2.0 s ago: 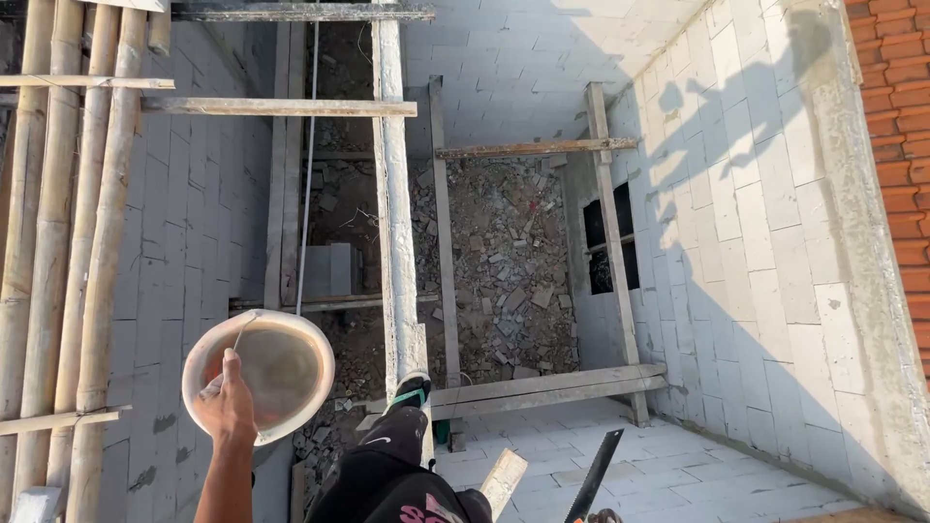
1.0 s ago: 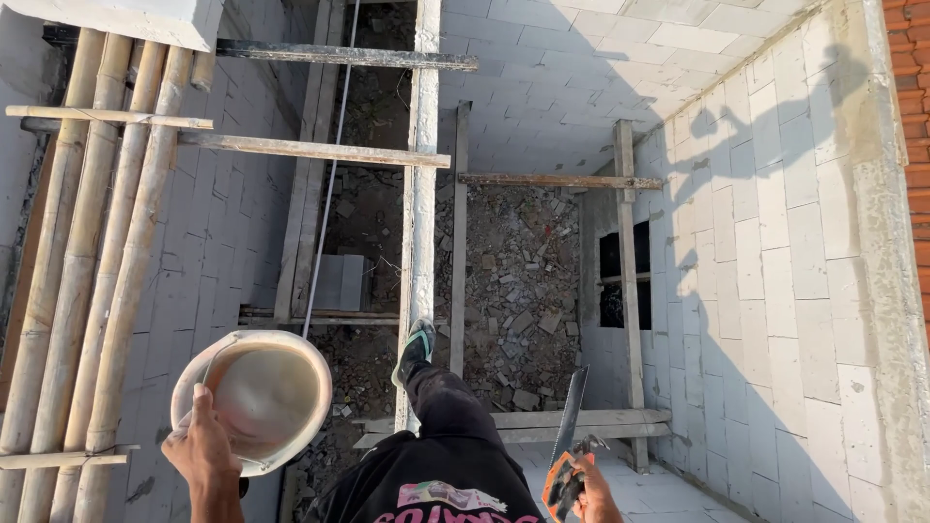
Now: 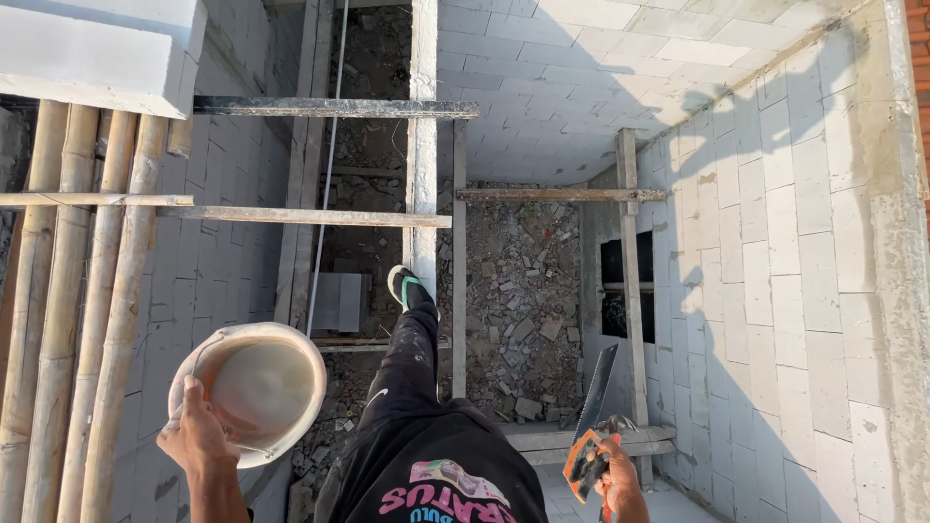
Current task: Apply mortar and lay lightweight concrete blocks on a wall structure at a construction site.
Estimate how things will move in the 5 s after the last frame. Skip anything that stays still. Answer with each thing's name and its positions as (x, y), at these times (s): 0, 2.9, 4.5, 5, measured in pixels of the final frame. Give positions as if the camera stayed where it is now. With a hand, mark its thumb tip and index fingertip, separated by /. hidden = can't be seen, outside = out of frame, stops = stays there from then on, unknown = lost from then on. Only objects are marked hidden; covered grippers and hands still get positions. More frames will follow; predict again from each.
orange cement-stained water bucket: (248, 394) outside outside outside
left hand: (190, 384)/(209, 396) outside outside outside

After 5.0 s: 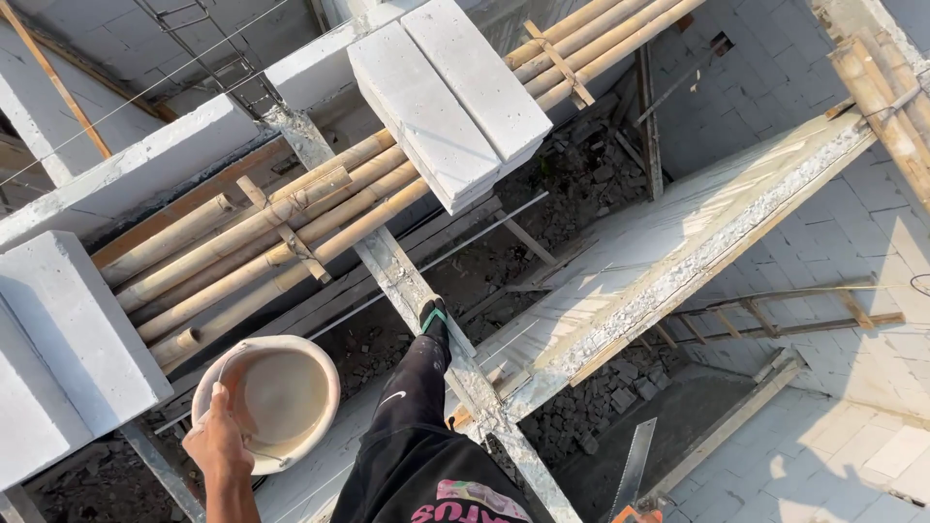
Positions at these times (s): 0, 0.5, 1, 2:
orange cement-stained water bucket: (267, 402) (198, 258) (158, 70) outside
hand saw with orange handle: hidden (633, 358) (566, 147) (511, 79)
hammer with orange handle: hidden (660, 387) (592, 163) (540, 87)
left hand: (219, 385)/(232, 396) (149, 245)/(164, 268) (119, 60)/(131, 79) outside

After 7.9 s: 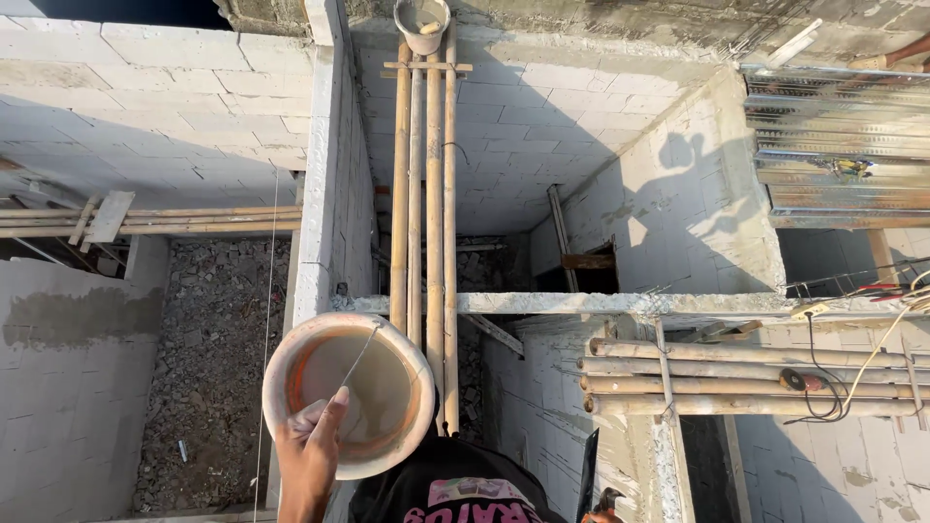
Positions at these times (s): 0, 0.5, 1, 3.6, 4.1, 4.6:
orange cement-stained water bucket: (349, 395) (346, 176) (360, 49) hidden (398, 140) (398, 115)
hand saw with orange handle: hidden hidden (543, 216) (620, 365) hidden hidden
hammer with orange handle: hidden hidden (578, 253) (582, 372) (574, 290) (567, 213)
left hand: (337, 396)/(337, 437) (352, 176)/(345, 205) (366, 61)/(364, 81) unknown

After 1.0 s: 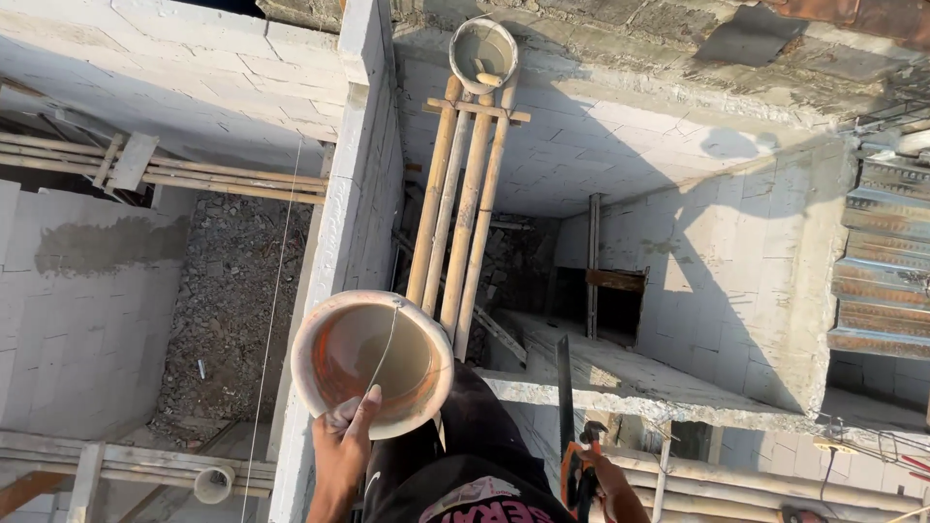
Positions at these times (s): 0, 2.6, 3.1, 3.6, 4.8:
orange cement-stained water bucket: (372, 363) hidden (428, 249) (432, 225) (406, 175)
hand saw with orange handle: (567, 426) (615, 485) hidden hidden hidden
hammer with orange handle: (596, 468) (575, 473) (589, 393) (603, 309) (492, 145)
right hand: (581, 454)/(586, 475) (566, 466)/(576, 474) unknown

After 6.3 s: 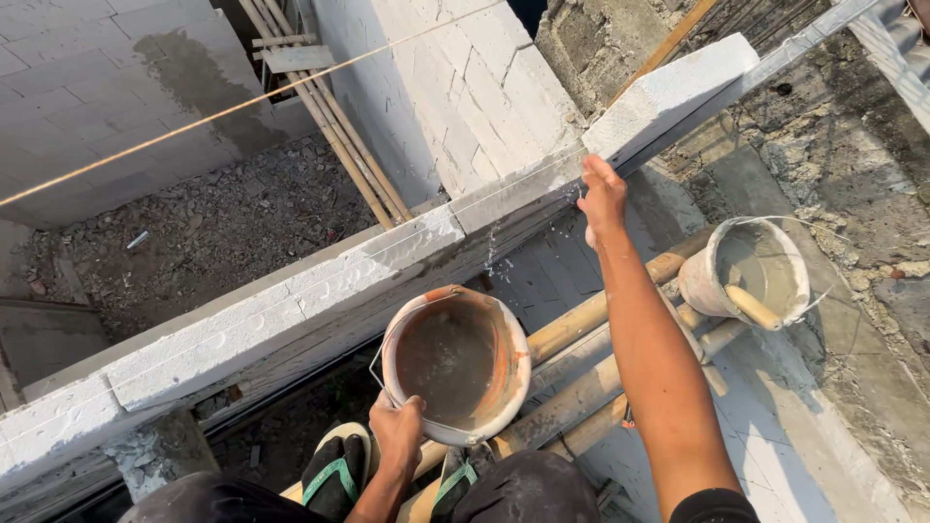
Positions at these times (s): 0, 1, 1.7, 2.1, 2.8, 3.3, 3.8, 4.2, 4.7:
orange cement-stained water bucket: (455, 363) (475, 355) (483, 343) (487, 332) (433, 345) (373, 386) (271, 468) outside outside
left hand: (418, 399)/(415, 386) (438, 386)/(434, 371) (444, 374)/(442, 361) (444, 363)/(444, 351) (375, 401)/(376, 382) (312, 476)/(315, 455) outside outside outside
right hand: (573, 182)/(566, 172) (506, 310)/(495, 311) (601, 202)/(590, 193) (482, 316)/(468, 320) (425, 328)/(418, 337) (395, 288)/(386, 298) (126, 374)/(111, 414) (196, 457)/(204, 479) outside

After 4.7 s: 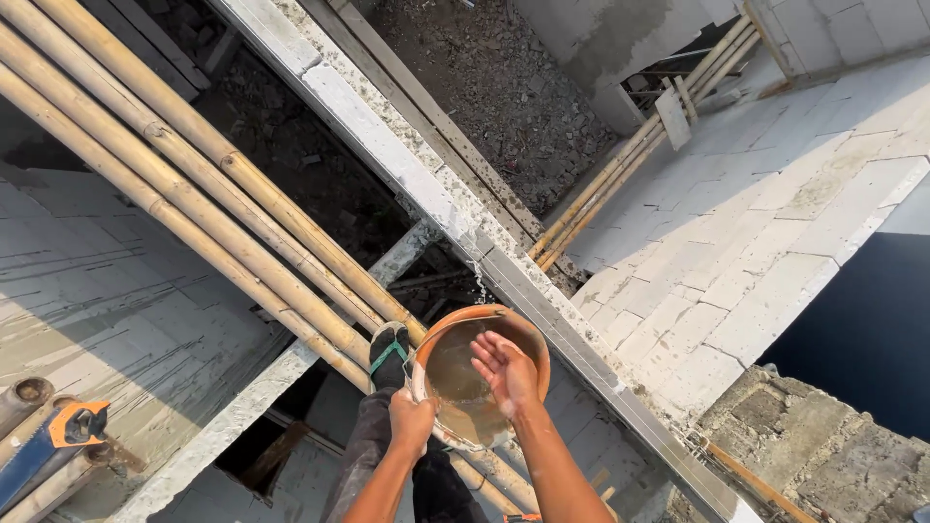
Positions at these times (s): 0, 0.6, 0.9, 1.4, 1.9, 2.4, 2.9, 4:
orange cement-stained water bucket: (481, 375) (431, 317) (414, 299) (357, 250) (303, 215) (254, 153) (187, 92) outside
left hand: (434, 402)/(433, 399) (391, 357)/(391, 349) (374, 343)/(374, 334) (324, 302)/(321, 298) (273, 264)/(274, 260) (217, 205)/(221, 202) (140, 141)/(149, 140) outside
right hand: (502, 339)/(487, 332) (449, 265)/(432, 262) (428, 279)/(417, 279) (385, 252)/(380, 251) (305, 100)/(290, 98) (271, 111)/(258, 108) (268, 110)/(267, 114) outside

